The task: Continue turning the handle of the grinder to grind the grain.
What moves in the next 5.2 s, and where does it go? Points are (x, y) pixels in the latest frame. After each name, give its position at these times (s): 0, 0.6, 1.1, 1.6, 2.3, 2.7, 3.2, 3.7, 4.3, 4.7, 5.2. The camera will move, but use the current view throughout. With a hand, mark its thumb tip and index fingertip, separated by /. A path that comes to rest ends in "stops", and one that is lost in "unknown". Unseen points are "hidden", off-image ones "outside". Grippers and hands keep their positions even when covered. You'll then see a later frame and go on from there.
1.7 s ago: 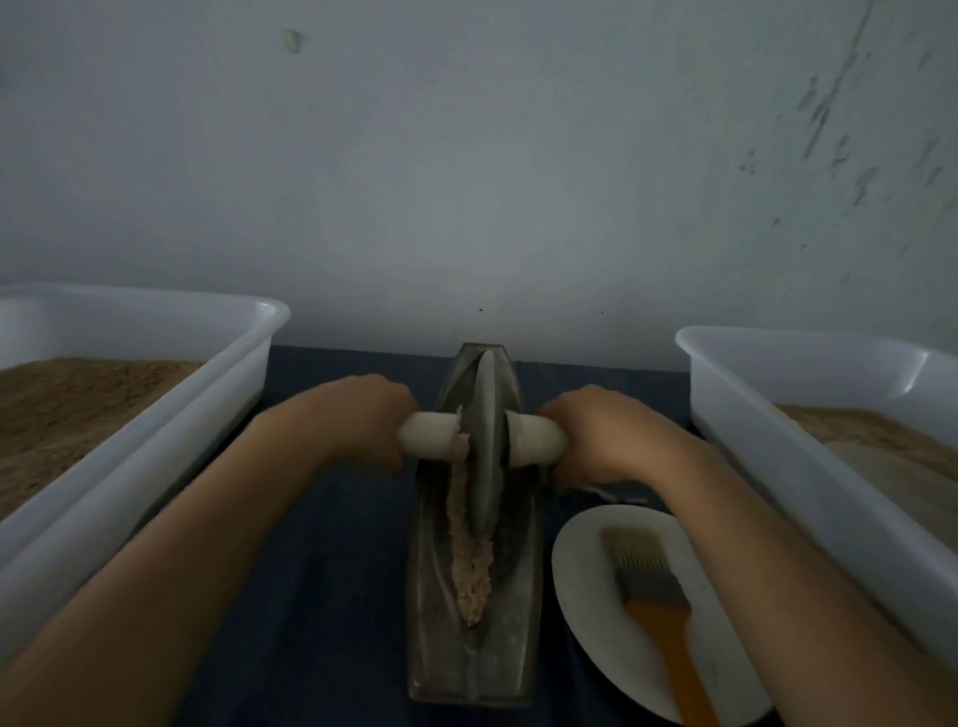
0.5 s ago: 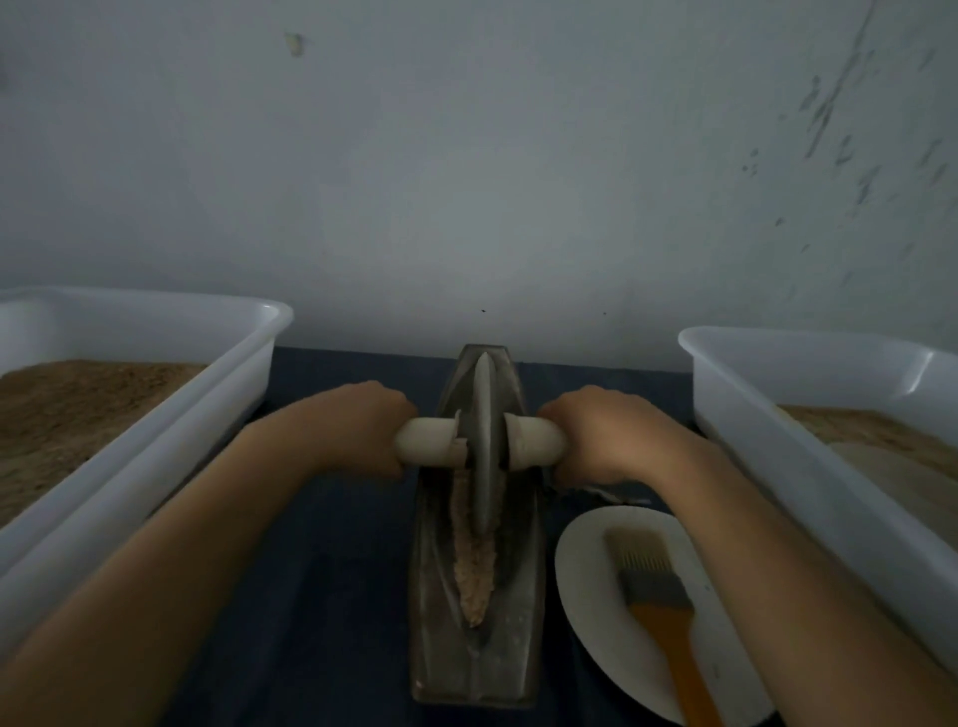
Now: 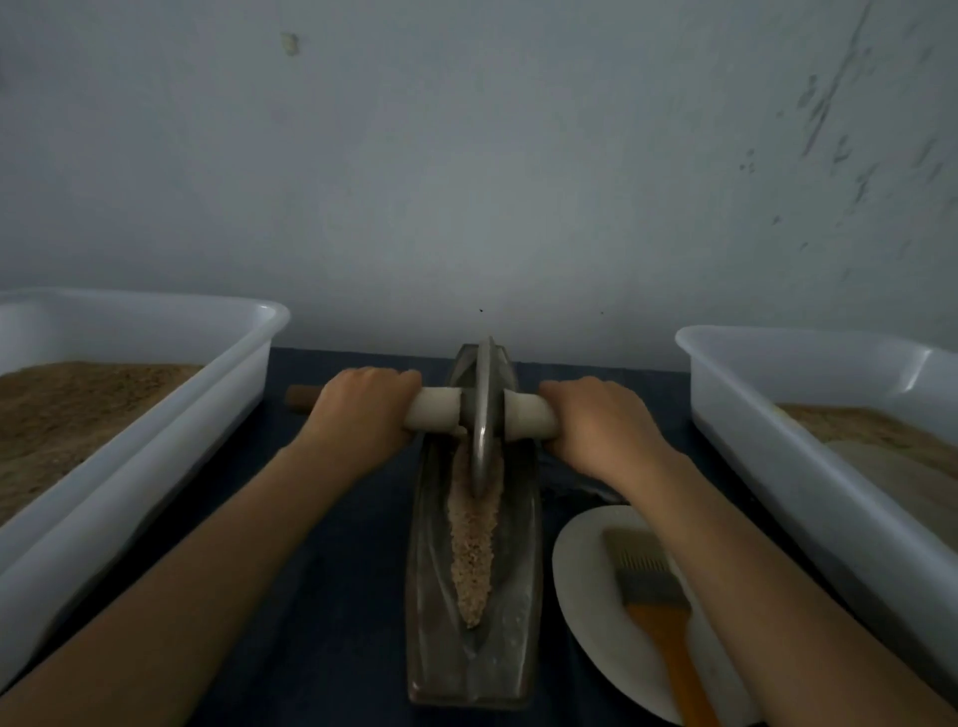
metal grinding wheel with axle handle: (485, 414) (485, 465) (488, 406) (486, 483) (485, 413) (488, 484) (487, 404) (483, 463) (486, 413) (483, 430) (482, 465)
left hand: (418, 416)/(411, 393) (385, 501)/(384, 480) (418, 411)/(415, 386) (381, 523)/(383, 498) (419, 414)/(414, 389) (381, 521)/(385, 496) (422, 406)/(415, 381) (394, 497)/(399, 461) (417, 414)/(412, 388) (408, 448)/(409, 414) (389, 504)/(385, 484)
right hand: (541, 425)/(544, 419) (568, 508)/(577, 495) (540, 416)/(542, 402) (570, 528)/(571, 516) (541, 427)/(546, 419) (566, 528)/(563, 503) (540, 407)/(538, 396) (559, 500)/(569, 488) (538, 420)/(541, 416) (547, 450)/(550, 443) (553, 504)/(557, 488)

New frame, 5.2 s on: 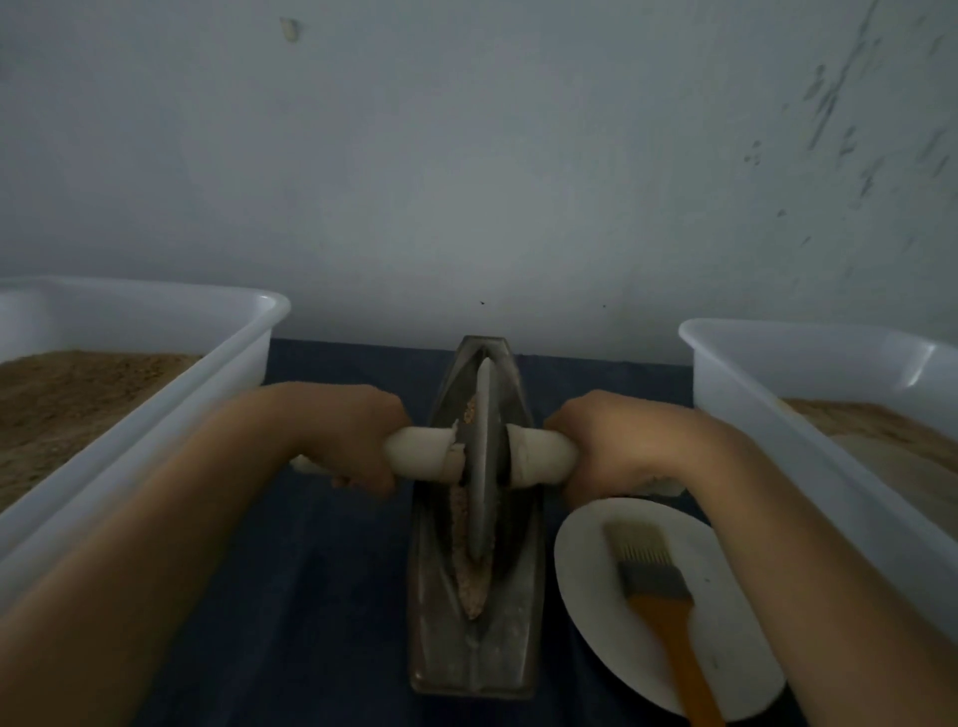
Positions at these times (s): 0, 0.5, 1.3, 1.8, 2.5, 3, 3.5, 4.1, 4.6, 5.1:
metal grinding wheel with axle handle: (484, 456) (489, 396) (489, 428) (484, 423) (488, 417) (487, 432) (484, 447) (485, 423) (490, 462) (490, 398)
left hand: (390, 494)/(386, 474) (419, 396)/(414, 372) (408, 444)/(414, 410) (410, 440)/(413, 404) (412, 434)/(415, 400) (404, 460)/(408, 421) (388, 485)/(386, 471) (408, 444)/(410, 408) (389, 492)/(390, 476) (419, 396)/(414, 371)
right hand: (555, 495)/(559, 479) (545, 401)/(546, 392) (551, 461)/(547, 444) (551, 447)/(550, 437) (546, 435)/(541, 425) (549, 459)/(549, 442) (548, 479)/(555, 466) (546, 443)/(546, 433) (561, 507)/(564, 502) (542, 408)/(545, 397)

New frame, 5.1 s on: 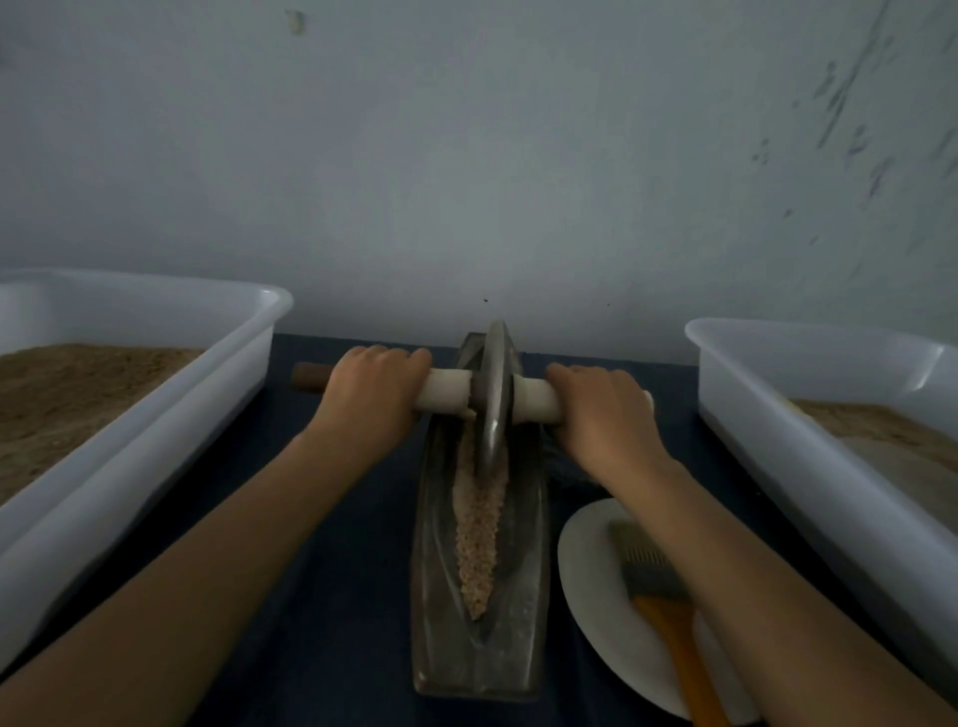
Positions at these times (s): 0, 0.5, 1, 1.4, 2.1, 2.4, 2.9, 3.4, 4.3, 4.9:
metal grinding wheel with axle handle: (494, 396) (500, 473) (491, 395) (490, 436) (492, 393) (491, 409) (489, 460) (488, 396) (488, 423) (491, 426)
left hand: (423, 393)/(418, 368) (391, 503)/(386, 489) (419, 398)/(412, 374) (403, 465)/(408, 429) (424, 390)/(419, 367) (417, 417)/(415, 388) (391, 498)/(381, 486) (426, 396)/(417, 373) (411, 444)/(417, 410) (409, 446)/(413, 410)
right hand: (547, 407)/(549, 395) (580, 531)/(579, 515) (545, 401)/(546, 393) (555, 467)/(554, 453) (547, 400)/(547, 389) (553, 424)/(554, 418) (561, 503)/(558, 482) (546, 403)/(544, 391) (550, 451)/(546, 437) (555, 456)/(552, 442)

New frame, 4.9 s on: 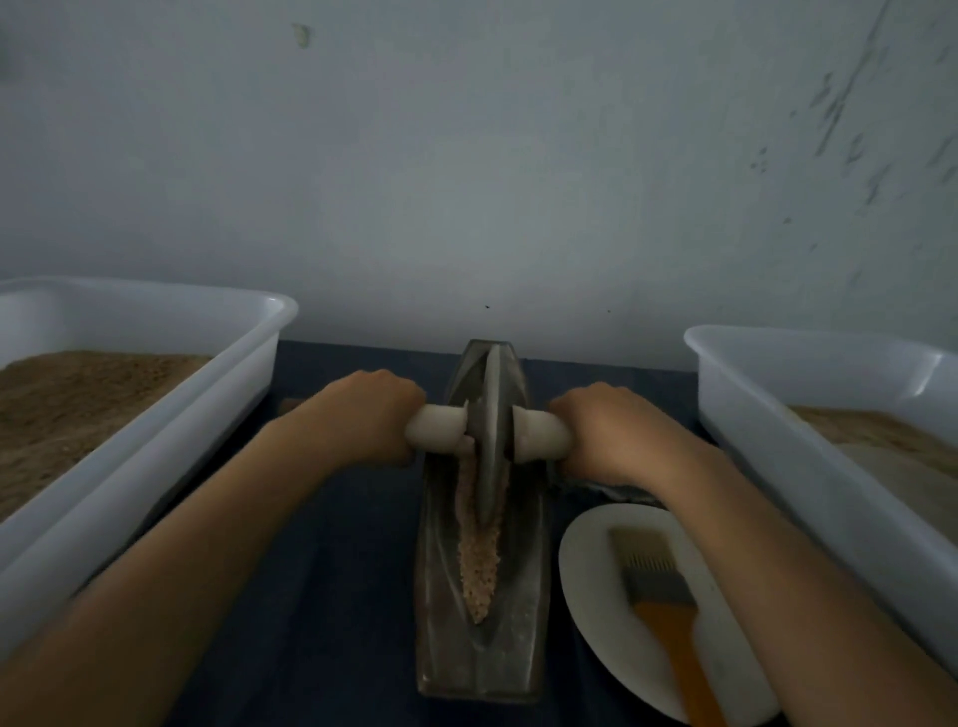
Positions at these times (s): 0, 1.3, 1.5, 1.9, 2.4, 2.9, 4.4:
metal grinding wheel with axle handle: (493, 432) (492, 470) (492, 477) (492, 401) (493, 459) (495, 442) (491, 395)
left hand: (412, 451)/(416, 416) (395, 505)/(400, 477) (384, 516)/(380, 501) (422, 405)/(417, 380) (404, 489)/(409, 453) (411, 466)/(417, 433) (422, 399)/(419, 371)
right hand: (556, 462)/(553, 447) (568, 511)/(576, 498) (573, 525)/(571, 506) (546, 409)/(547, 403) (561, 495)/(560, 473) (554, 482)/(549, 460) (550, 405)/(548, 391)

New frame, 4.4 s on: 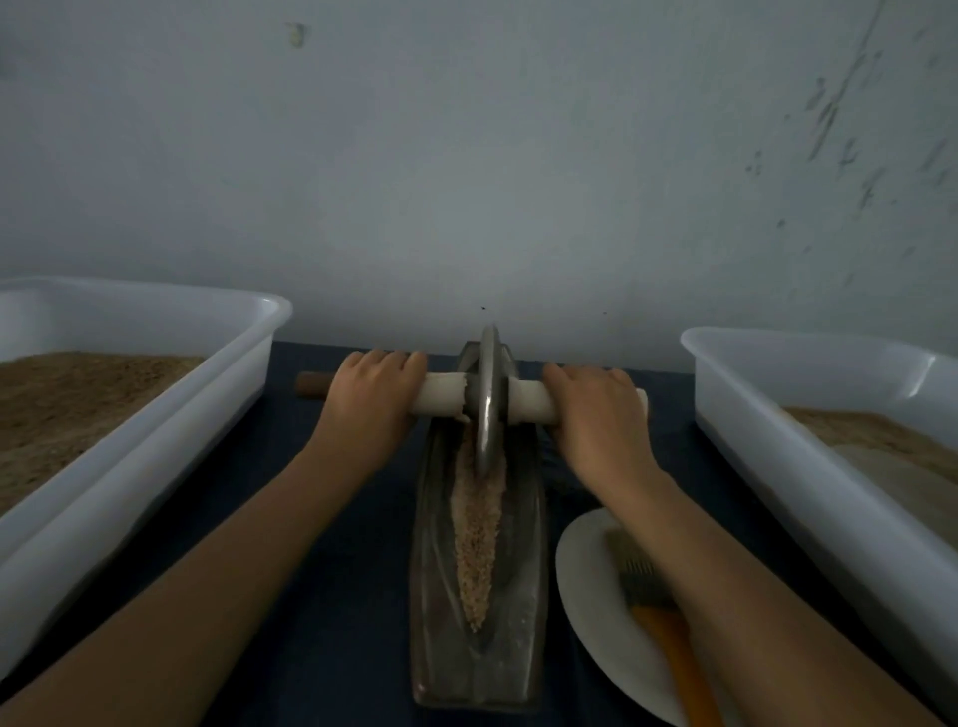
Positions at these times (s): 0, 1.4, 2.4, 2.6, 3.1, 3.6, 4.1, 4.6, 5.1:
metal grinding wheel with axle handle: (488, 397) (488, 424) (486, 405) (488, 441) (488, 459) (490, 407) (491, 480) (490, 400) (492, 483)
left hand: (418, 401)/(416, 373) (416, 435)/(415, 403) (421, 409)/(414, 383) (408, 464)/(414, 428) (397, 493)/(395, 480) (425, 406)/(418, 380) (387, 519)/(380, 502) (427, 403)/(418, 379) (384, 522)/(377, 505)
right hand: (548, 407)/(546, 393) (552, 446)/(556, 440) (545, 414)/(547, 406) (553, 476)/(558, 460) (558, 505)/(560, 490) (544, 413)/(549, 406) (571, 533)/(564, 509) (542, 406)/(545, 396) (567, 528)/(564, 501)

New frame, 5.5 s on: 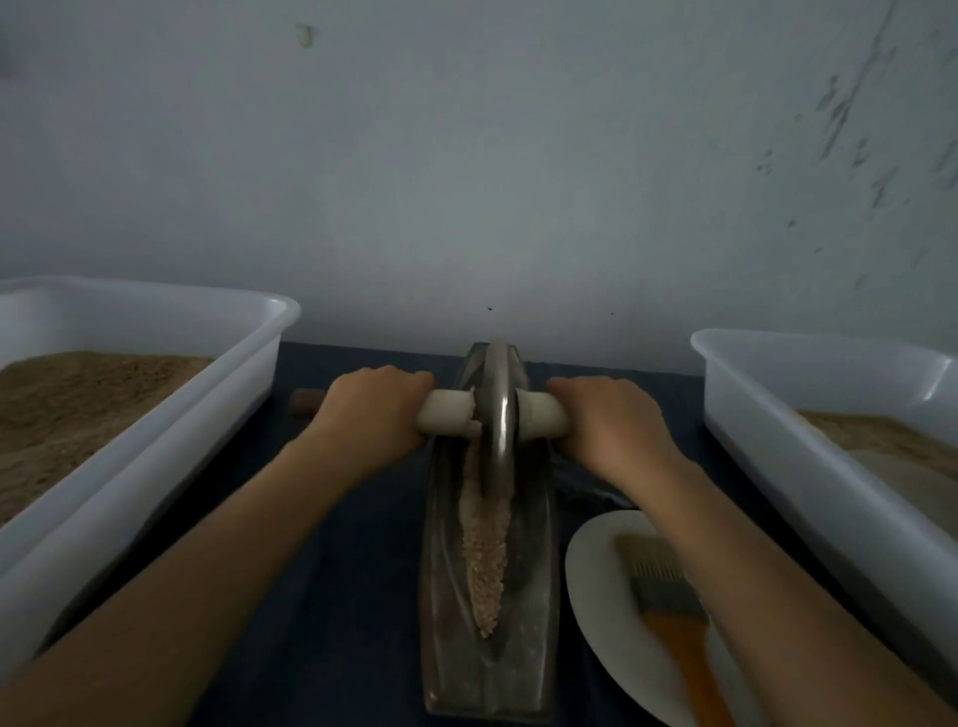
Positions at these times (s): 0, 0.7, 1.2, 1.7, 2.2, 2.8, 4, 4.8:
metal grinding wheel with axle handle: (498, 414) (499, 492) (495, 404) (497, 467) (495, 432) (494, 479) (492, 493) (496, 428)
left hand: (429, 420)/(424, 390) (395, 529)/(398, 500) (434, 405)/(428, 379) (410, 494)/(415, 460) (423, 442)/(421, 413) (402, 515)/(410, 483) (387, 540)/(391, 511) (425, 444)/(421, 409)
right hand: (549, 420)/(553, 416) (585, 542)/(587, 527) (546, 409)/(548, 396) (564, 505)/(562, 485) (550, 443)/(550, 429) (569, 521)/(569, 504) (574, 537)/(567, 506) (553, 439)/(552, 428)

